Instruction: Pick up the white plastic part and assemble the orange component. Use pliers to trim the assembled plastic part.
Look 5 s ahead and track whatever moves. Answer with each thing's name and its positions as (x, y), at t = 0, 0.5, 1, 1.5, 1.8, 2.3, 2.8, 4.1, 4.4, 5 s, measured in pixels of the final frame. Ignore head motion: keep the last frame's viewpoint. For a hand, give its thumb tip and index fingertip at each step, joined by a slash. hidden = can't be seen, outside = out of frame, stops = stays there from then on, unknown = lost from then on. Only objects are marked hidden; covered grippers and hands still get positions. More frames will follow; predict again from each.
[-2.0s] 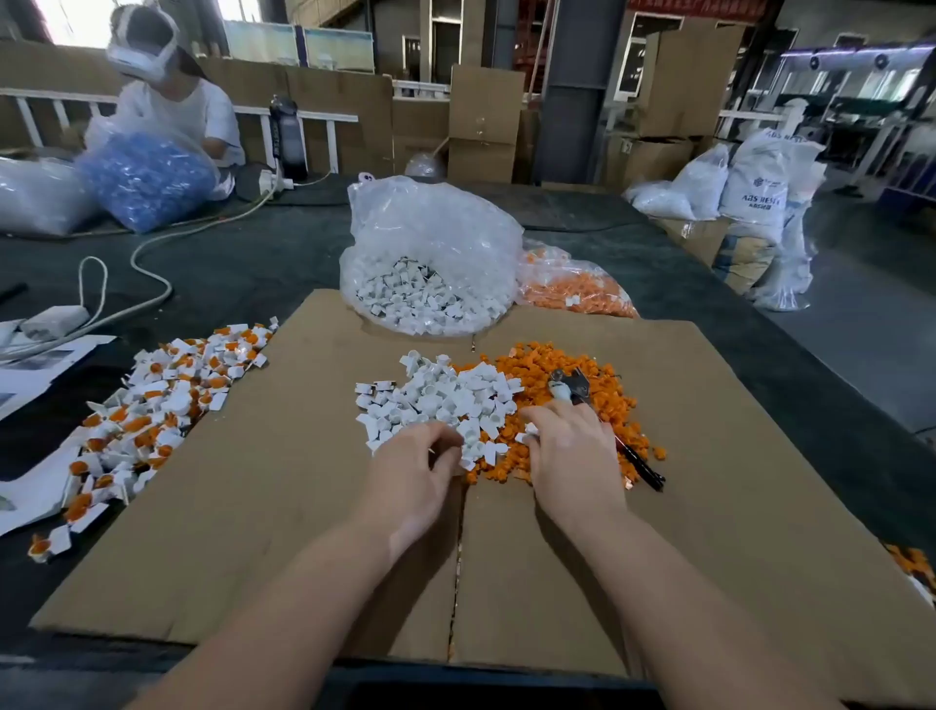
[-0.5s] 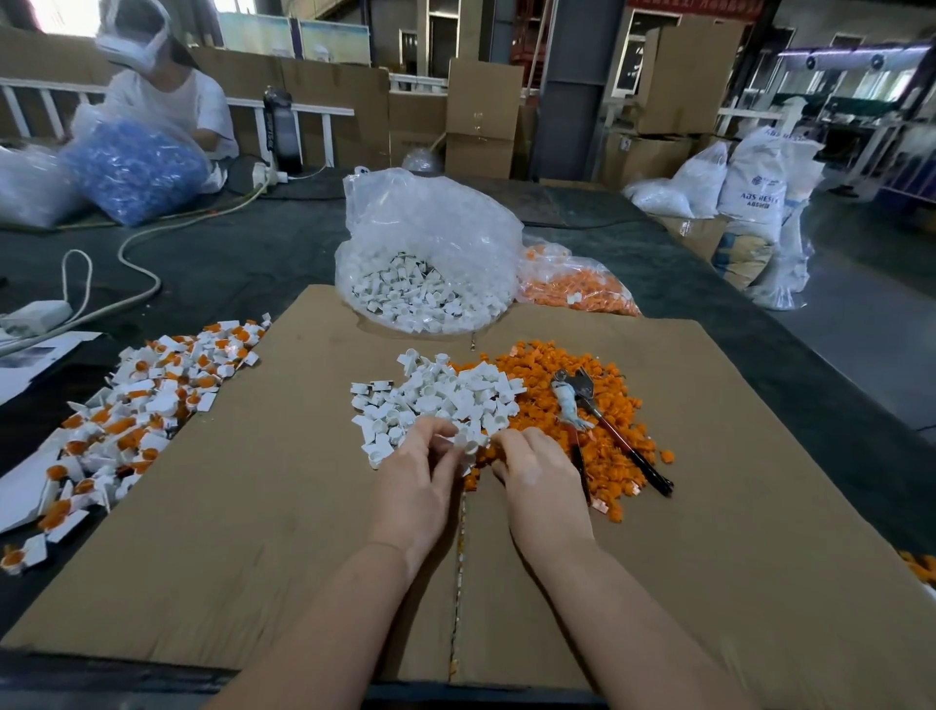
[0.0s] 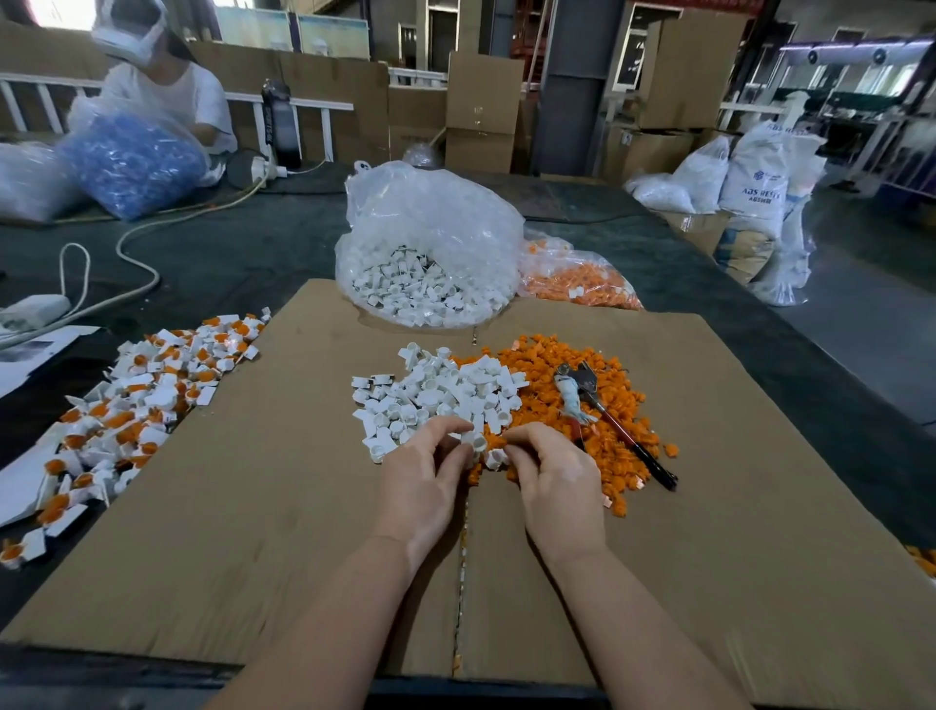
pliers with red and black handles: (591, 410) (591, 410) (591, 410) (591, 410) (591, 410) (582, 402) (548, 394) (503, 431) (581, 417) (580, 423)
small white and orange plastic part: (465, 438) (480, 443) (478, 443) (475, 443) (475, 443) (470, 433) (464, 405) (444, 404) (446, 422) (457, 439)
left hand: (468, 439)/(478, 426) (472, 446)/(474, 436) (471, 442)/(476, 436) (469, 446)/(481, 432) (477, 442)/(481, 431) (469, 433)/(471, 425) (466, 403)/(460, 395) (436, 399)/(432, 390) (435, 415)/(450, 399) (445, 424)/(455, 416)
right hand: (509, 443)/(500, 438) (491, 451)/(500, 460) (484, 459)/(494, 463) (487, 456)/(477, 427) (483, 458)/(475, 431) (568, 428)/(609, 419) (544, 400)/(554, 415) (485, 440)/(513, 444) (556, 423)/(596, 412) (472, 451)/(465, 434)

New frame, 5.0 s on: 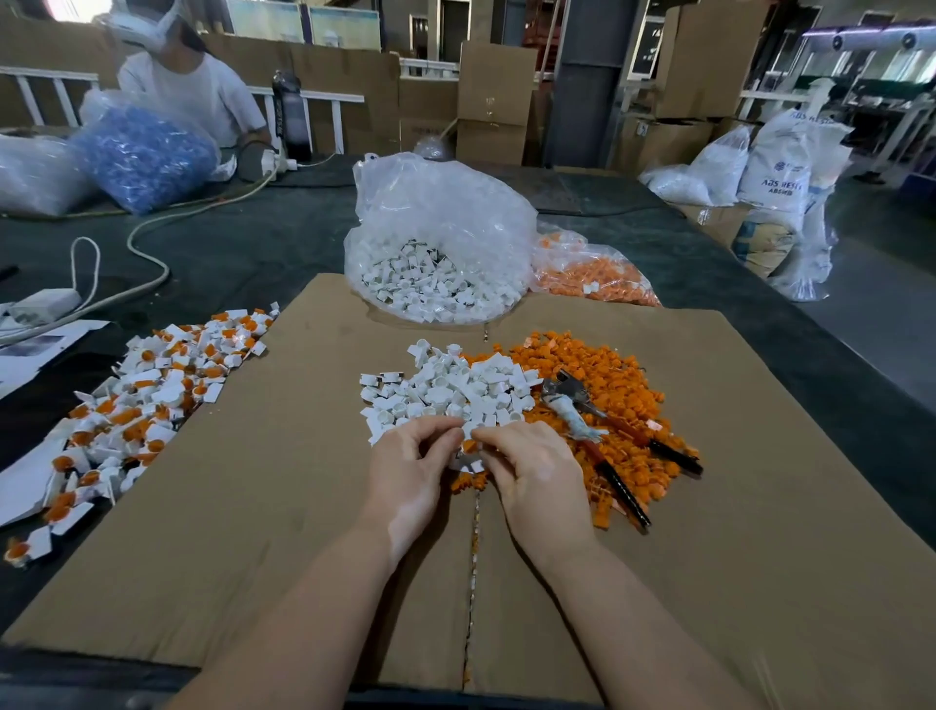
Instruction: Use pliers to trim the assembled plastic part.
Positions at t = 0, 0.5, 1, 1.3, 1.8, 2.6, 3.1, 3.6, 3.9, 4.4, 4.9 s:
small white and orange plastic part: (468, 442) (443, 432) (355, 426) stops
small white and orange plastic part: hidden hidden hidden hidden (449, 449) (474, 443) (481, 444) (485, 450) (476, 446) (474, 445) (475, 437)
left hand: (456, 426)/(466, 417) (434, 414)/(443, 412) (341, 406)/(344, 401) (440, 432)/(435, 424) (461, 450)/(443, 454) (473, 442)/(474, 442) (472, 440)/(474, 442) (474, 445)/(481, 450) (466, 437)/(471, 435) (466, 436)/(472, 434) (478, 434)/(471, 435)
right hand: (483, 454)/(476, 436) (487, 460)/(476, 451) (463, 476)/(462, 481) (482, 456)/(479, 456) (493, 443)/(497, 446) (494, 442)/(499, 450) (492, 449)/(500, 459) (492, 461)/(499, 474) (479, 454)/(488, 459) (477, 454)/(471, 431) (478, 455)/(483, 425)

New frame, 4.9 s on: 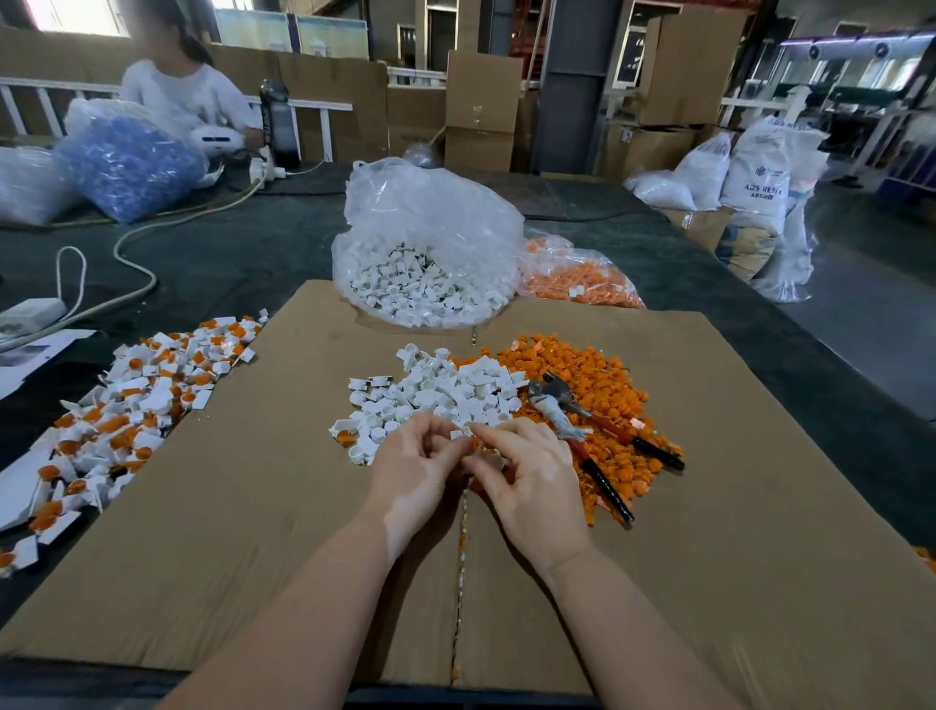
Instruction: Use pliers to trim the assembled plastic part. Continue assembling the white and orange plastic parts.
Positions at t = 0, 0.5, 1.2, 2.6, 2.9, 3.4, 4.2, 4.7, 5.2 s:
pliers with red and black handles: (582, 426) (581, 425) (510, 421) (568, 428) (554, 403) (579, 424) stops
small white and orange plastic part: (464, 438) (464, 425) (450, 397) (459, 431) (457, 430) (469, 447) (363, 423) (325, 423) (325, 423)
left hand: (466, 434)/(460, 435) (463, 421)/(460, 424) (443, 393)/(446, 398) (449, 418)/(455, 406) (447, 418)/(453, 401) (463, 463)/(473, 417) (378, 422)/(385, 411) (485, 472)/(484, 455) (534, 498)/(532, 485)
right hand: (466, 454)/(471, 425) (571, 443)/(605, 423) (505, 430)/(514, 458) (543, 431)/(586, 416) (528, 438)/(546, 401) (481, 445)/(480, 446) (495, 419)/(493, 442) (524, 396)/(500, 409) (534, 394)/(510, 407)

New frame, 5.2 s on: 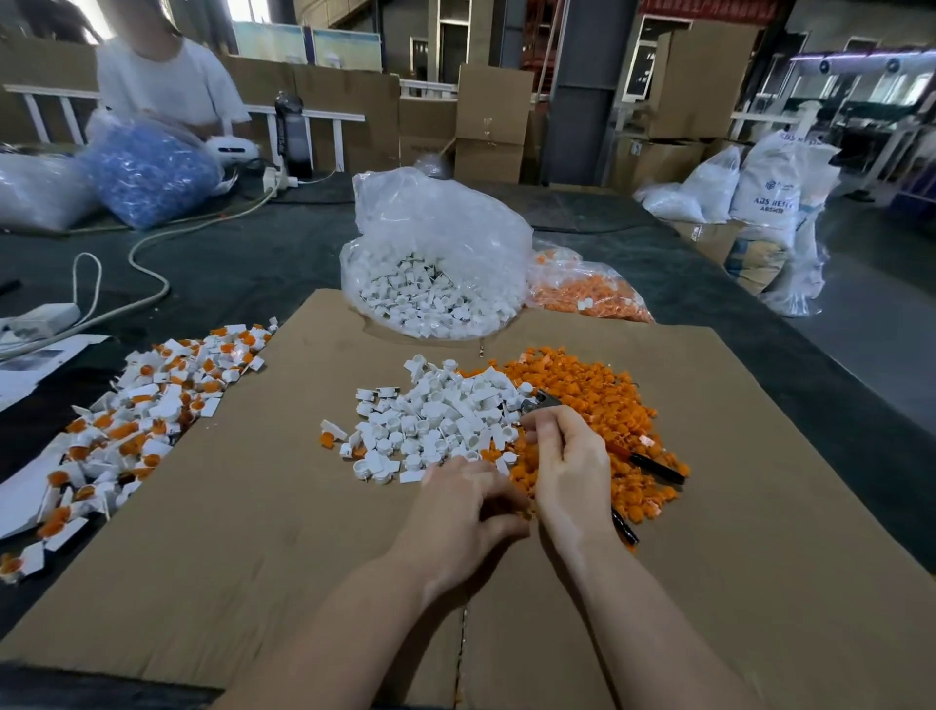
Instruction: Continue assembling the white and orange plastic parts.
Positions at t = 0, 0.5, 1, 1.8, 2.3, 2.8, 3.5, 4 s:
small white and orange plastic part: hidden hidden (472, 481) (474, 480) (477, 457) (488, 463) stops
left hand: (541, 515)/(539, 502) (459, 443)/(471, 440) (471, 480)/(473, 467) (489, 485)/(477, 475) (482, 462)/(477, 441) (480, 463)/(485, 453) (476, 465)/(483, 462) (481, 463)/(491, 453)
right hand: (542, 409)/(518, 422) (515, 449)/(506, 442) (505, 480)/(493, 472) (506, 476)/(512, 460) (507, 460)/(508, 462) (498, 477)/(510, 490) (488, 478)/(498, 484) (489, 474)/(483, 453)

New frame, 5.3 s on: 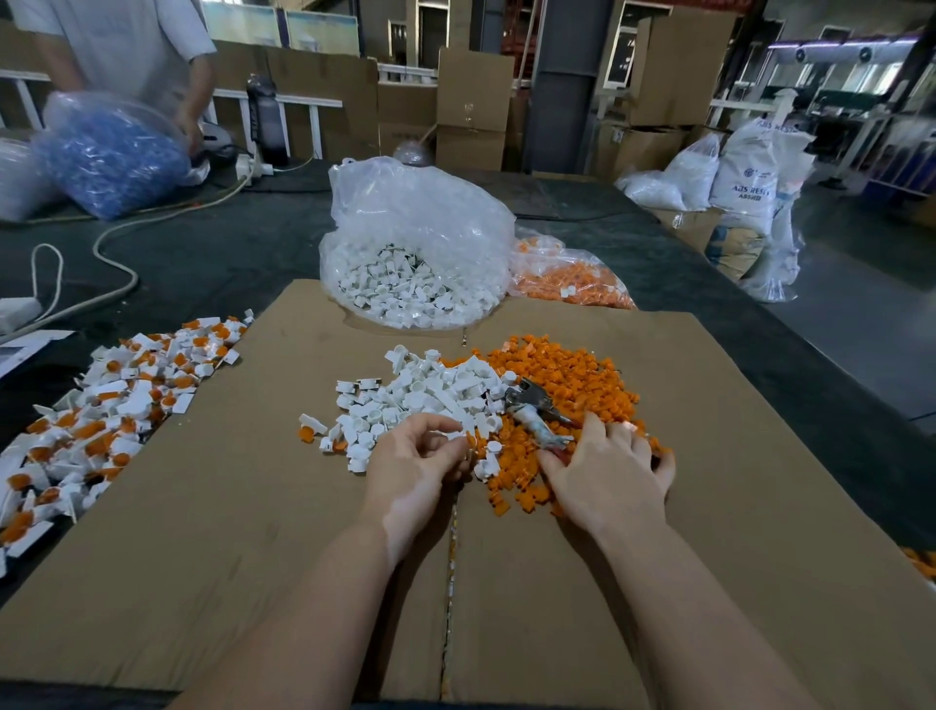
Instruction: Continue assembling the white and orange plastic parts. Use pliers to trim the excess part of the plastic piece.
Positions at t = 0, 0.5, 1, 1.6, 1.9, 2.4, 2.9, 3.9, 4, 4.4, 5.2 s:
pliers with red and black handles: (563, 435) (558, 424) (516, 441) (518, 451) (515, 453) (592, 436) (581, 433) (592, 435) stops
small white and orange plastic part: (310, 427) (310, 427) (310, 427) (310, 427) (310, 427) (314, 409) (270, 419) stops
small white and orange plastic part: (462, 438) (462, 433) (457, 406) (457, 412) (453, 410) (309, 400) (311, 442) stops
left hand: (463, 439)/(464, 427) (462, 435)/(461, 424) (453, 405)/(451, 399) (449, 413)/(447, 403) (446, 412)/(447, 403) (301, 396)/(309, 377) (429, 427)/(435, 417) (473, 448)/(464, 448) (472, 450)/(466, 446) (468, 455)/(468, 444) (471, 457)/(472, 458)
right hand: (546, 437)/(589, 407) (549, 427)/(576, 424) (505, 443)/(525, 479) (482, 442)/(513, 475) (479, 447)/(516, 472) (565, 431)/(607, 429) (556, 428)/(604, 399) (493, 460)/(512, 456) (490, 461)/(505, 455) (495, 456)/(497, 451) (488, 473)/(505, 485)

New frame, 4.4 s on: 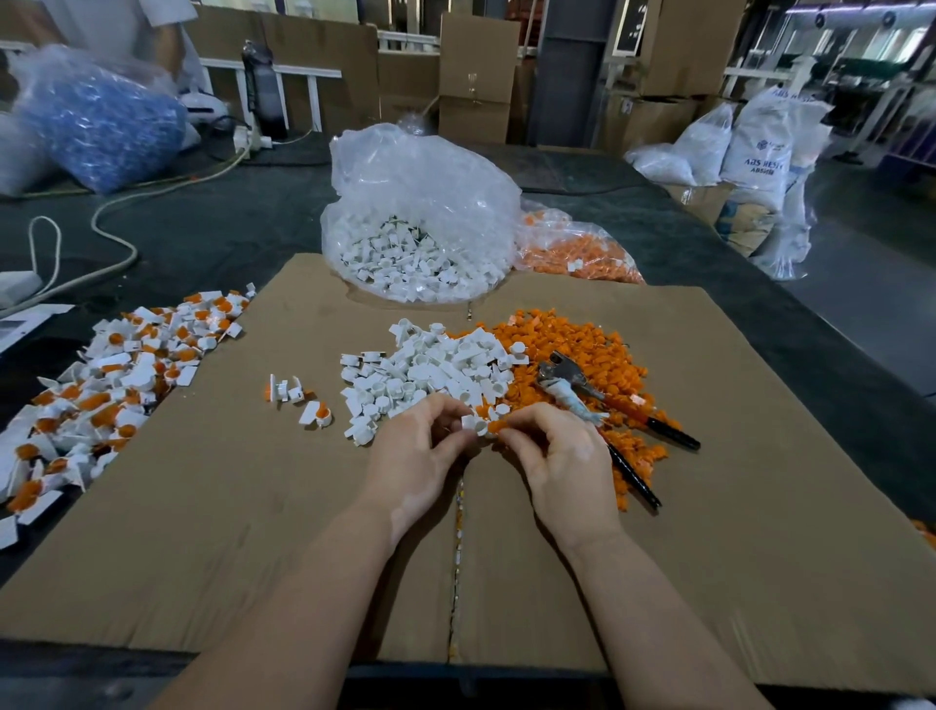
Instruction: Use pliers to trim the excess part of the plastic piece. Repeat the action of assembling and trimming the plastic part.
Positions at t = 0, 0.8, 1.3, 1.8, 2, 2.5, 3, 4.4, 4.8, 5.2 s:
pliers with red and black handles: (600, 407) (600, 407) (600, 407) (600, 407) (600, 407) (600, 407) (589, 407) (527, 438) (524, 441) (528, 451)
small white and orange plastic part: (472, 423) (480, 431) (483, 431) (480, 430) (478, 430) (474, 426) (475, 428) (467, 400) stops
left hand: (474, 428)/(474, 416) (477, 429)/(478, 430) (480, 430)/(480, 432) (474, 425)/(476, 426) (470, 421)/(474, 423) (480, 427)/(476, 423) (477, 425)/(475, 423) (462, 400)/(461, 402) stops
right hand: (501, 428)/(503, 423) (494, 445)/(512, 457) (494, 446)/(511, 459) (482, 446)/(501, 451) (481, 448)/(493, 423) (488, 443)/(484, 422) (583, 424)/(611, 390) (508, 433)/(524, 464) (501, 435)/(526, 472) (483, 440)/(518, 462)

